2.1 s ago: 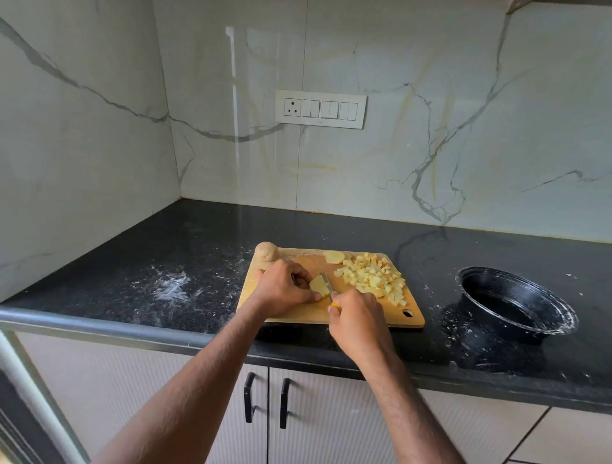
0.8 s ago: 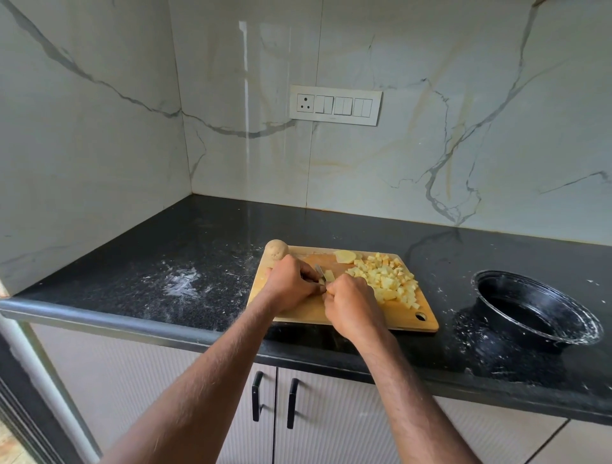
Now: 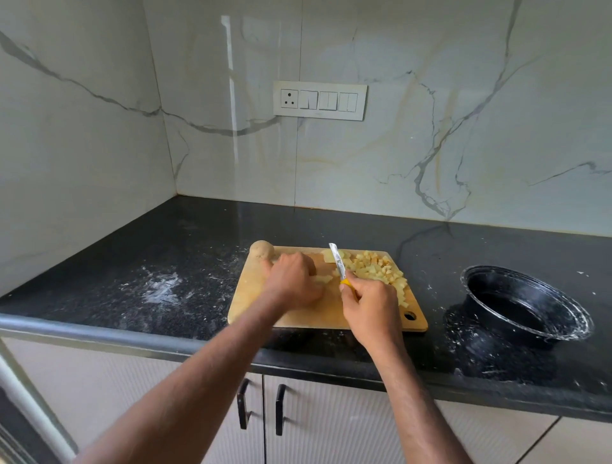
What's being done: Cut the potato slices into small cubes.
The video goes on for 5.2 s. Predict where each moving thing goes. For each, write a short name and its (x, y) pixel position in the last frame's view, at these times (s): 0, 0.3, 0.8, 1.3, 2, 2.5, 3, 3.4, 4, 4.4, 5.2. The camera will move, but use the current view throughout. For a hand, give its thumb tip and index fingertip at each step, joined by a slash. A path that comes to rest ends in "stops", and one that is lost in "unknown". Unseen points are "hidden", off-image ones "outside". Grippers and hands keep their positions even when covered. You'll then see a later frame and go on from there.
small knife with yellow handle: (342, 272) (336, 278) (329, 287) (319, 283) (320, 283) (316, 278) (334, 289) (322, 284) (309, 275) (325, 281) (312, 285)
potato slice: (322, 278) (310, 278) (311, 280) (306, 279) stops
left hand: (319, 279)/(314, 275) (312, 284)/(302, 271) (310, 280)/(304, 272) (309, 278)/(304, 272) (313, 279)/(306, 271) (310, 279)/(305, 285) (312, 278)/(306, 272) (310, 282)/(302, 281) (304, 279)/(303, 284) (310, 283)/(303, 279) (303, 282)/(297, 288)
right hand: (344, 283)/(344, 275) (342, 287)/(341, 281) (333, 294)/(332, 279) (322, 289)/(324, 281) (325, 285)/(329, 284) (323, 290)/(326, 281) (346, 300)/(345, 293) (326, 291)/(328, 293) (317, 286)/(319, 278) (331, 292)/(333, 289) (318, 297)/(320, 294)

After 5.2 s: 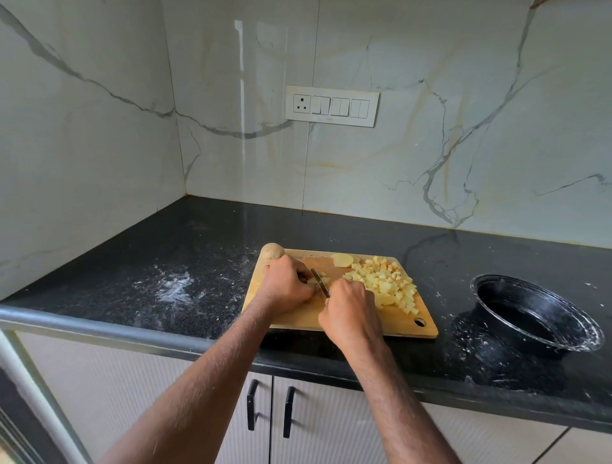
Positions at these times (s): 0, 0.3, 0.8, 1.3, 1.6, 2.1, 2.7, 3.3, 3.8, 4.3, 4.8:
small knife with yellow handle: (324, 289) (319, 279) (327, 284) (320, 290) (314, 282) (318, 280) (317, 290) (368, 281) (368, 274) (370, 274) (350, 279)
potato slice: (342, 259) (342, 259) (342, 259) (342, 259) (342, 259) (342, 259) (342, 259) (342, 259) (346, 258) (338, 249) (308, 287)
left hand: (315, 286)/(309, 291) (313, 283)/(308, 291) (312, 289)/(307, 285) (309, 287)/(310, 284) (307, 287)/(311, 286) (310, 287)/(313, 289) (295, 267)/(302, 262) (309, 276)/(314, 273) (339, 259)/(357, 254) (336, 254)/(342, 246) (294, 289)/(306, 285)
right hand: (330, 300)/(332, 298) (322, 291)/(326, 281) (333, 292)/(335, 288) (323, 300)/(327, 295) (321, 293)/(322, 283) (329, 289)/(327, 282) (327, 298)/(327, 294) (373, 290)/(374, 288) (372, 297)/(374, 292) (372, 294)/(375, 288) (358, 292)/(359, 288)

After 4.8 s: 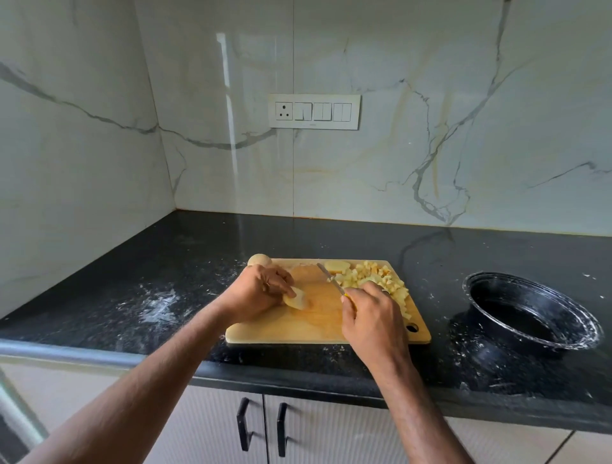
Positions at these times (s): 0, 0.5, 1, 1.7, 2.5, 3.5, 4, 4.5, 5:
small knife with yellow handle: (338, 287) (333, 292) (328, 288) (312, 291) (319, 296) (306, 293) (320, 293) (308, 300) (299, 290)
potato slice: (295, 298) (295, 294) (301, 291) (304, 293) (302, 290) (302, 290) (301, 289) (305, 289) (299, 288)
left hand: (281, 301)/(293, 296) (304, 306)/(296, 282) (309, 294)/(296, 286) (307, 292)/(307, 286) (301, 289)/(299, 283) (301, 288)/(301, 285) (297, 288)/(290, 280) (299, 289)/(291, 291) (290, 290)/(292, 290)
right hand: (346, 300)/(348, 295) (341, 302)/(342, 299) (333, 301)/(333, 288) (322, 302)/(320, 302) (326, 301)/(324, 303) (316, 305)/(314, 298) (326, 299)/(323, 300) (318, 307)/(311, 309) (309, 300)/(307, 295)

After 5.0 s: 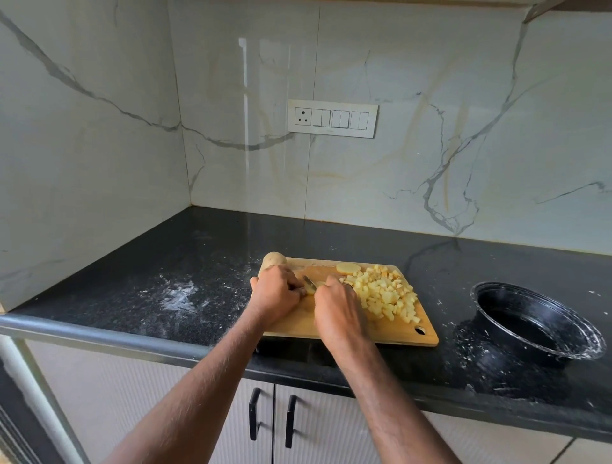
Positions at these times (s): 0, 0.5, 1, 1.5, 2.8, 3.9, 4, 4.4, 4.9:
small knife with yellow handle: (314, 288) (319, 299) (309, 288) (352, 280) (337, 289) (345, 304) (352, 301) (341, 292) (324, 289)
left hand: (304, 288)/(305, 288) (304, 285)/(301, 289) (303, 285)/(303, 289) (343, 283)/(309, 288) (327, 294)/(316, 284) (324, 290)/(312, 277) (324, 290)/(311, 276) (324, 294)/(311, 281) (317, 292)/(311, 289)
right hand: (323, 297)/(321, 293) (325, 306)/(322, 302) (319, 299)/(316, 294) (358, 294)/(356, 286) (342, 298)/(340, 290) (350, 319)/(347, 311) (357, 314)/(354, 309) (345, 301)/(343, 296) (329, 292)/(328, 292)

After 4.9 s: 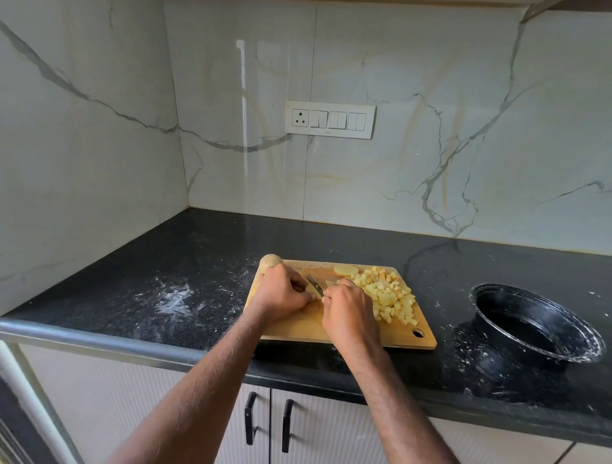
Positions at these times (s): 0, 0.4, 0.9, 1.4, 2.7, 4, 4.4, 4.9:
small knife with yellow handle: (320, 292) (321, 297) (344, 306) (335, 294) (315, 295) (324, 289) (349, 286) (356, 287)
left hand: (313, 295)/(308, 292) (312, 295)/(306, 289) (315, 293)/(309, 281) (315, 295)/(305, 283) (307, 293)/(306, 290) (294, 279)/(300, 284) (297, 281)/(303, 285) (313, 265)/(321, 262)
right hand: (326, 295)/(324, 295) (328, 309)/(326, 305) (350, 316)/(347, 313) (340, 300)/(339, 298) (320, 302)/(321, 291) (330, 298)/(330, 294) (350, 294)/(352, 286) (360, 299)/(358, 296)

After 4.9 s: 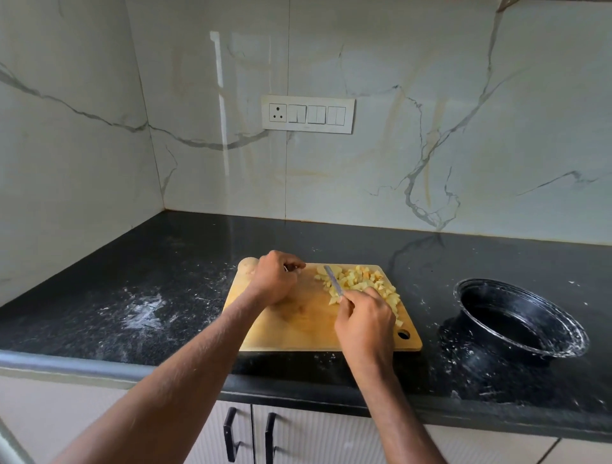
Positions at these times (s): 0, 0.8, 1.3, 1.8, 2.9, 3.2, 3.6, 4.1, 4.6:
small knife with yellow handle: (338, 289) (346, 286) (336, 285) (322, 294) (307, 301) (305, 299) (304, 299) (321, 317) (306, 309)
potato slice: (332, 271) (328, 258) (303, 284) (293, 300) stops
left hand: (294, 267)/(302, 264) (329, 267)/(327, 255) (298, 269)/(303, 268) (296, 307)/(289, 288) (299, 302)/(286, 290) (300, 301)/(289, 281) (299, 300)/(289, 280) (300, 303)/(288, 284) (296, 301)/(285, 284)
right hand: (343, 302)/(341, 299) (347, 299)/(348, 293) (340, 299)/(340, 293) (331, 306)/(329, 308) (313, 306)/(313, 294) (312, 310)/(310, 301) (309, 309)/(309, 298) (328, 330)/(329, 331) (312, 317)/(309, 314)

